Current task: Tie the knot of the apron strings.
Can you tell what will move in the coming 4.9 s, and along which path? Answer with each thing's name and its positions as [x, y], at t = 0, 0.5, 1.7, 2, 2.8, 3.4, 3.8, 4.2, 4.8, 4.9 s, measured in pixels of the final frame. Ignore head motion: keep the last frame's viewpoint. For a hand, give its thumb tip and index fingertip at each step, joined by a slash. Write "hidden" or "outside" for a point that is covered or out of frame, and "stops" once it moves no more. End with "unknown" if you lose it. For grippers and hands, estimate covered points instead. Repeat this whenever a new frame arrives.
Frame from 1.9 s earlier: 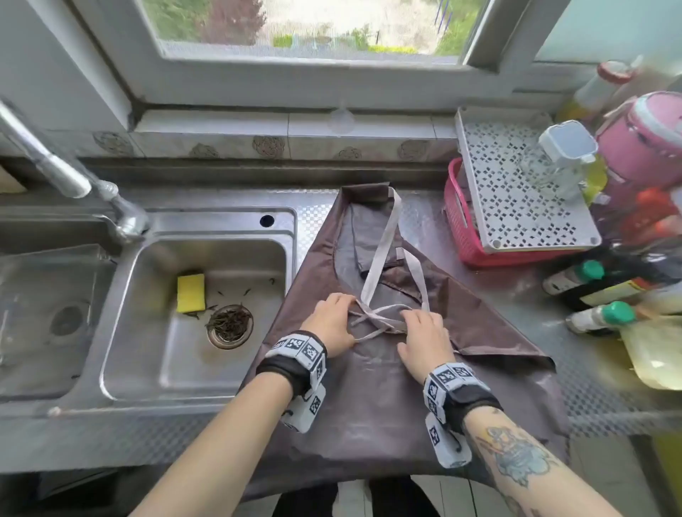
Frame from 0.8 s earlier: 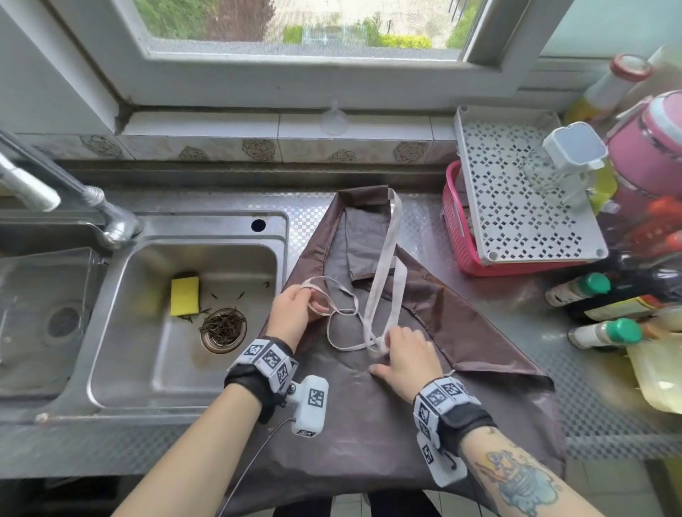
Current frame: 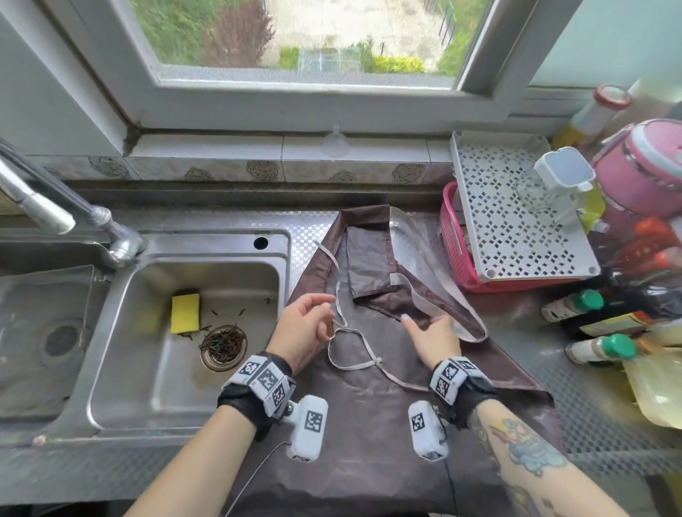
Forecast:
brown apron with white straps: [378, 378] [377, 365] [379, 379] [383, 386] [384, 392] [389, 390] [387, 394] stops
left hand: [326, 309]/[335, 300] [348, 338]/[349, 325] [356, 344]/[357, 345] [372, 355]/[379, 353] [371, 361]/[378, 360] [348, 322]/[324, 344] [340, 360]/[323, 352] [359, 361]/[348, 364] [382, 343]/[392, 344] [383, 352]/[393, 346]
right hand: [399, 318]/[428, 324] [403, 233]/[405, 239] [398, 339]/[398, 352] [398, 321]/[384, 303] [376, 358]/[382, 386] [432, 360]/[431, 359] [441, 400]/[466, 419] [423, 414]/[433, 429] [394, 348]/[382, 347] [394, 361]/[382, 343]

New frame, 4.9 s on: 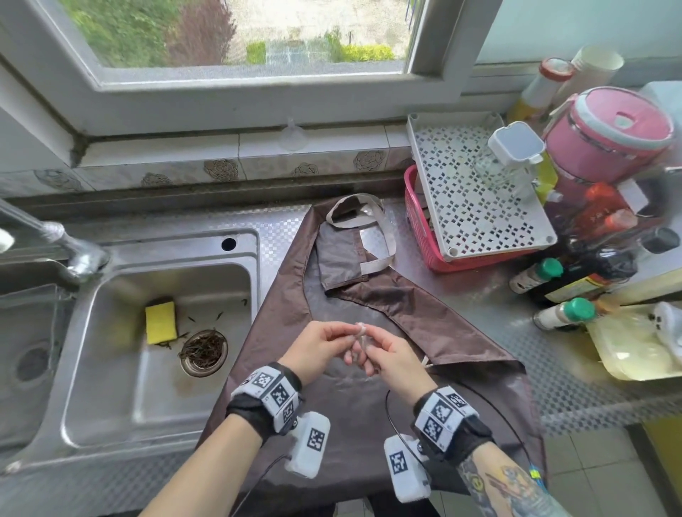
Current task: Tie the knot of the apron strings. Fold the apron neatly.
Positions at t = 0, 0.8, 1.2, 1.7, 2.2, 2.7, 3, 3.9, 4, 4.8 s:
brown apron with white straps: [360, 382] [363, 384] [366, 383] [366, 384] [370, 379] [376, 378] [376, 377] [367, 363] [367, 365] [352, 384]
left hand: [353, 339]/[363, 333] [356, 348]/[357, 349] [358, 344]/[343, 340] [353, 345]/[339, 340] [318, 351]/[312, 346] [330, 356]/[324, 344] [323, 338]/[322, 331] [316, 314]/[299, 290] [309, 312]/[295, 291] [255, 370]/[251, 330]
right hand: [367, 347]/[352, 331] [365, 339]/[366, 346] [354, 352]/[372, 367] [357, 356]/[370, 371] [409, 365]/[403, 367] [426, 475]/[422, 448] [471, 475]/[463, 485] [377, 323]/[392, 290] [380, 323]/[387, 292] [408, 295]/[418, 277]

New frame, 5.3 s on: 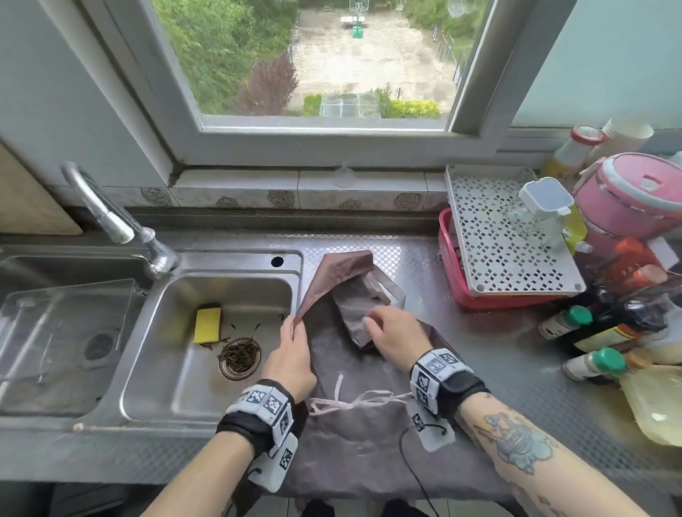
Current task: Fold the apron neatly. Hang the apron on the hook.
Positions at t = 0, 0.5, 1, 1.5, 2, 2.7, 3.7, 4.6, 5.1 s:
brown apron with white straps: [362, 400] [364, 401] [442, 498] hidden hidden hidden hidden hidden hidden
left hand: [299, 370]/[304, 326] [297, 381]/[330, 338] [373, 305]/[385, 275] unknown
right hand: [371, 322]/[375, 328] [360, 229]/[363, 234] [465, 351]/[424, 254] unknown

